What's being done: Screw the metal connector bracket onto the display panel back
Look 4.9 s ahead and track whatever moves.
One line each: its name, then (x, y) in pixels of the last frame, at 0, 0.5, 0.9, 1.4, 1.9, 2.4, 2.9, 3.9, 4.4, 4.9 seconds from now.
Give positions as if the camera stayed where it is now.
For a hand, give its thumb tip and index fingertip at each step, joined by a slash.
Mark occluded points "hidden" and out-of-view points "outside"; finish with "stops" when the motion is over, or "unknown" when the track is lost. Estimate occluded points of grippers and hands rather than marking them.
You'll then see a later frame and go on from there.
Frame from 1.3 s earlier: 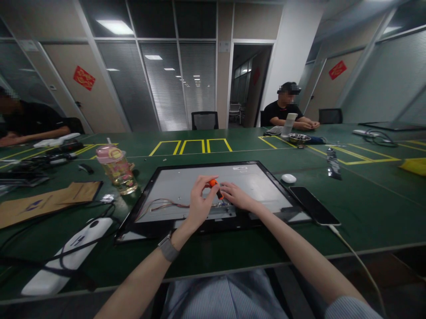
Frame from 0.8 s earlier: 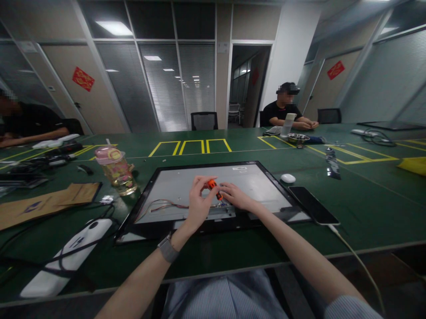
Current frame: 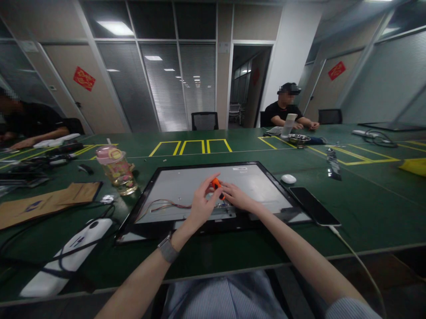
orange and black screwdriver: (220, 191) (207, 185) (207, 187) (205, 187) (203, 193) stops
left hand: (218, 188)/(217, 174) (215, 186)/(211, 175) (215, 187)/(212, 176) (210, 183)/(210, 179) (201, 178)/(203, 179) (196, 177)/(199, 175) (201, 180)/(203, 173) (203, 181)/(202, 175) (204, 182)/(205, 177) (199, 181)/(204, 175)

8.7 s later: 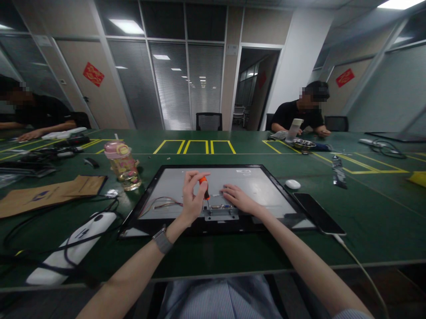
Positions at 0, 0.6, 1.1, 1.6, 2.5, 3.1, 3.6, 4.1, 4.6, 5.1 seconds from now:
orange and black screwdriver: (206, 191) (206, 190) (206, 190) (204, 191) (208, 190) (206, 192) (206, 192) (211, 187) (219, 193) (219, 192)
left hand: (204, 181)/(209, 175) (203, 180)/(208, 173) (201, 180)/(207, 173) (199, 179)/(205, 172) (204, 182)/(209, 174) (208, 182)/(208, 177) (207, 181)/(208, 176) (209, 186)/(204, 170) (218, 190)/(215, 176) (217, 191)/(216, 177)

